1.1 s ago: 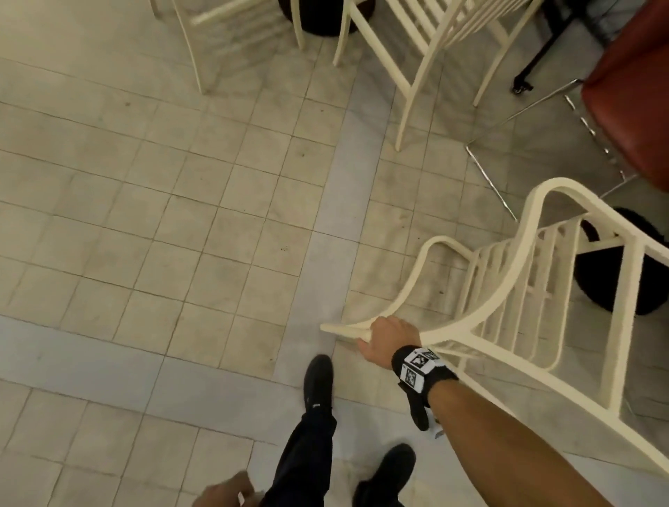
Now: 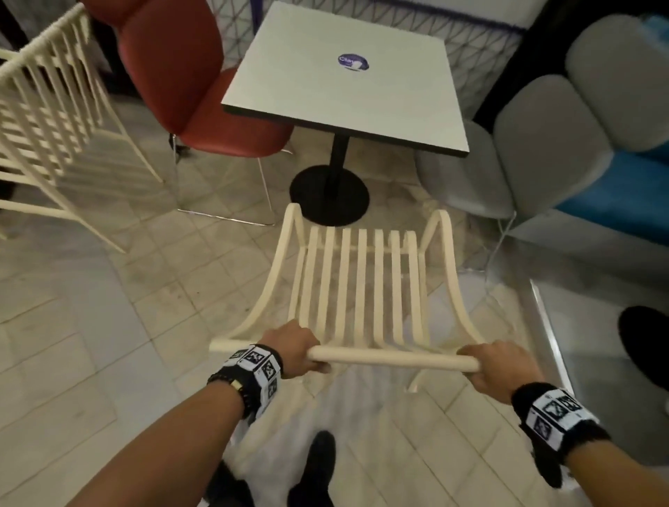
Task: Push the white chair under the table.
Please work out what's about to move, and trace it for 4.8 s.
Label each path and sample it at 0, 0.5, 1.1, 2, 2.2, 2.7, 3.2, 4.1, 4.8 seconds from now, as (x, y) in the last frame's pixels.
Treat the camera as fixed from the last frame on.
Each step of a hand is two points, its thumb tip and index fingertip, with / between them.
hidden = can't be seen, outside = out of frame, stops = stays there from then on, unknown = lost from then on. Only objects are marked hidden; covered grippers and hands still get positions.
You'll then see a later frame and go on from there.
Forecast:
white slatted chair: (358, 303) (359, 317) (348, 291) (341, 199) (337, 181) (329, 179) (333, 159) (340, 160) (338, 163)
left hand: (331, 370)/(319, 361) (302, 378)/(297, 355) (286, 343)/(284, 333) (290, 230)/(289, 228) (294, 215)/(290, 212) (245, 197)/(239, 202) (262, 165)/(249, 174) (305, 187)/(301, 187) (300, 195)/(299, 196)
right hand: (464, 368)/(459, 359) (432, 443)/(446, 409) (437, 362)/(426, 352) (410, 247)/(402, 244) (400, 229)/(397, 227) (425, 232)/(428, 241) (410, 183)/(428, 206) (388, 203)/(386, 201) (387, 208)/(386, 206)

